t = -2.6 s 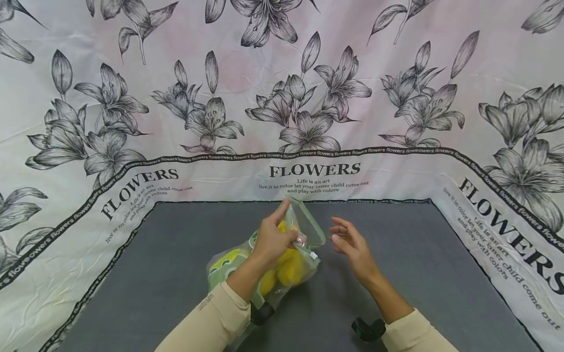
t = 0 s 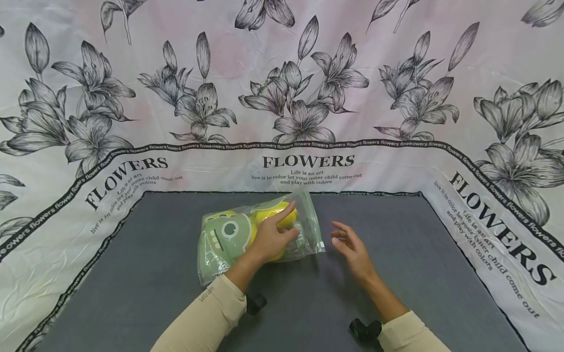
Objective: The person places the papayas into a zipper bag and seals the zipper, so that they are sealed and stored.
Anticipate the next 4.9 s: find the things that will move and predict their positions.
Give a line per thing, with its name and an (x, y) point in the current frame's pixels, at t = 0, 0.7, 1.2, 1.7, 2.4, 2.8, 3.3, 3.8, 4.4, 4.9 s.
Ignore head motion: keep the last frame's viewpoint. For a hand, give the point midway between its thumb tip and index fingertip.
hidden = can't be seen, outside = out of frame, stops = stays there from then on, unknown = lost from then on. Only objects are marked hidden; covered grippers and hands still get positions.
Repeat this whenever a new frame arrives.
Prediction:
left hand: (302, 215) (299, 229) (309, 240) (314, 245) (314, 250) (310, 252) stops
right hand: (336, 229) (334, 230) (328, 233) (321, 243) (319, 255) (315, 261) (313, 260) (315, 256) (315, 242) (314, 231)

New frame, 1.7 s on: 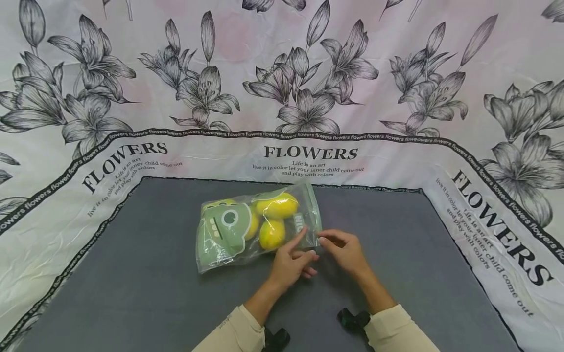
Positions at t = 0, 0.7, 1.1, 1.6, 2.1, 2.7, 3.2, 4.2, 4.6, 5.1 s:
left hand: (315, 239) (314, 243) (310, 245) (310, 245) (311, 250) stops
right hand: (323, 236) (320, 248) (315, 254) (313, 253) (315, 249) (316, 235) (315, 225) (315, 201) (315, 193) (316, 187)

